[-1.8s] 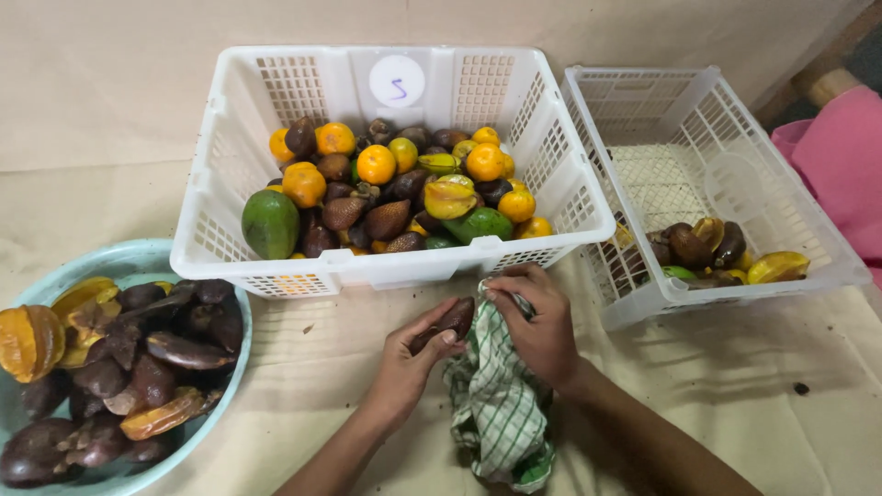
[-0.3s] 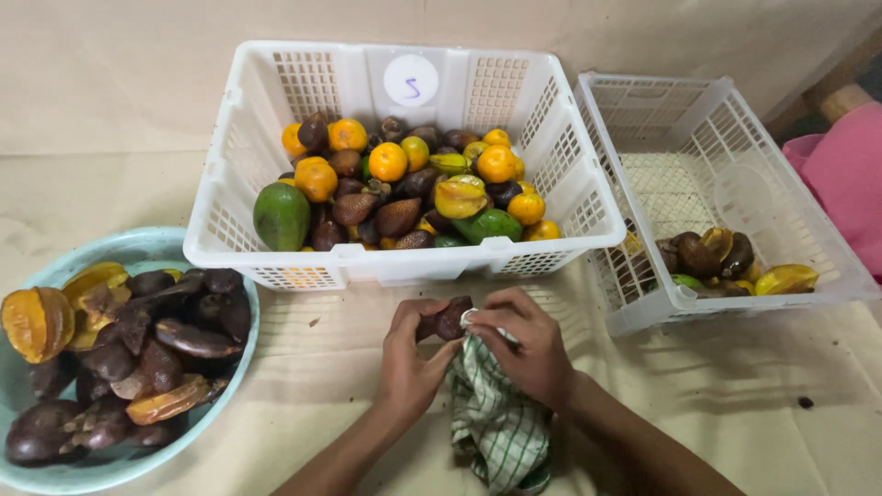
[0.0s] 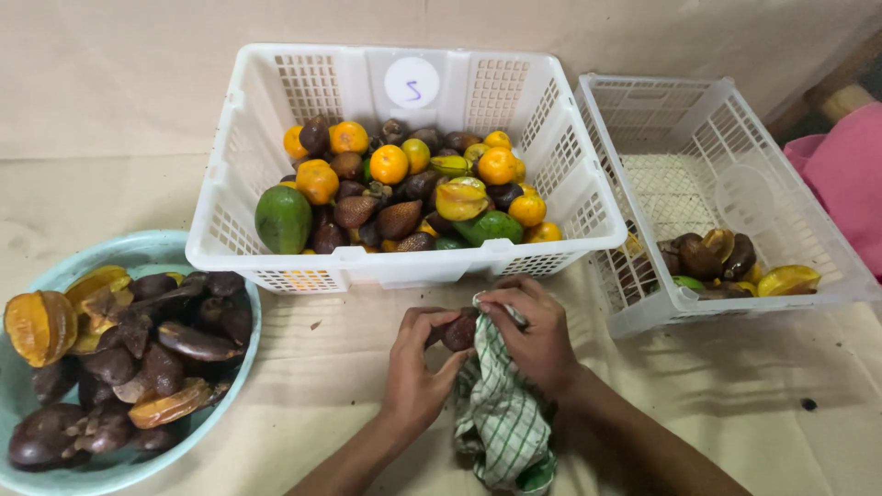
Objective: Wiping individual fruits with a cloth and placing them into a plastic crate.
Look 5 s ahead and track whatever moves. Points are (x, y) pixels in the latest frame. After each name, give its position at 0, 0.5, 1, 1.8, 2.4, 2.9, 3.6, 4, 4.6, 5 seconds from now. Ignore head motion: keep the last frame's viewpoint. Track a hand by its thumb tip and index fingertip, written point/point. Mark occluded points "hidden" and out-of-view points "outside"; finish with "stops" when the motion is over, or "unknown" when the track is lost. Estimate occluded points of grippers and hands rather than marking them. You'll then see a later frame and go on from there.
dark brown snake fruit: (459, 329) (452, 323) (451, 321) (452, 323) (461, 326) (462, 315) (463, 313) (445, 305) (443, 302) (454, 313)
left hand: (468, 348)/(456, 314) (460, 342)/(447, 308) (456, 342)/(446, 308) (450, 340)/(452, 312) (459, 341)/(448, 314) (460, 336)/(448, 298) (460, 333)/(447, 296) (446, 320)/(436, 298) (442, 318)/(443, 292) (447, 319)/(464, 302)
right hand: (483, 303)/(479, 298) (478, 309)/(473, 304) (476, 308)/(473, 300) (486, 299)/(482, 289) (469, 339)/(464, 306) (479, 330)/(472, 303) (472, 332)/(472, 298) (490, 316)/(492, 293) (464, 344)/(465, 311) (477, 314)/(474, 304)

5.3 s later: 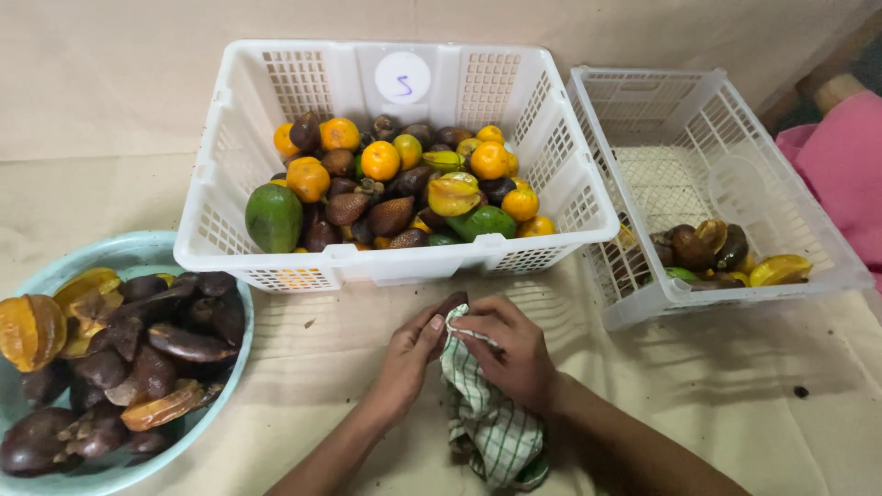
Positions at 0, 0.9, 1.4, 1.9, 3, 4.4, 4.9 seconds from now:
dark brown snake fruit: (449, 310) (454, 314) (452, 313) (451, 317) (458, 328) (455, 318) (462, 312)
left hand: (442, 318)/(461, 298) (445, 323)/(466, 304) (443, 322)/(467, 304) (443, 324)/(465, 305) (458, 348)/(452, 314) (454, 336)/(449, 303) (450, 344)/(459, 321)
right hand: (461, 333)/(455, 321) (468, 332)/(460, 321) (469, 329)/(463, 318) (470, 321)/(467, 312) (484, 300)/(480, 287) (461, 342)/(472, 310) (473, 329)/(467, 292)

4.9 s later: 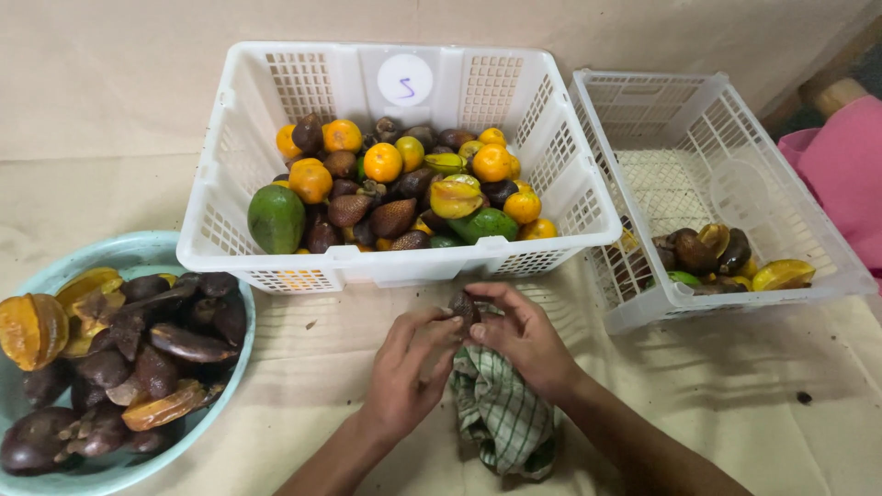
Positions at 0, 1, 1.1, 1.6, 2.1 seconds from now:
dark brown snake fruit: (462, 313) (458, 325) (458, 327) (449, 206) hidden
left hand: (450, 345)/(459, 322) (453, 342)/(448, 318) (449, 343)/(449, 325) (475, 357)/(473, 327) (465, 378)/(469, 367)
right hand: (474, 329)/(467, 293) (468, 356)/(458, 285) (462, 359)/(452, 302) (448, 239)/(435, 188) (415, 191)/(348, 166)

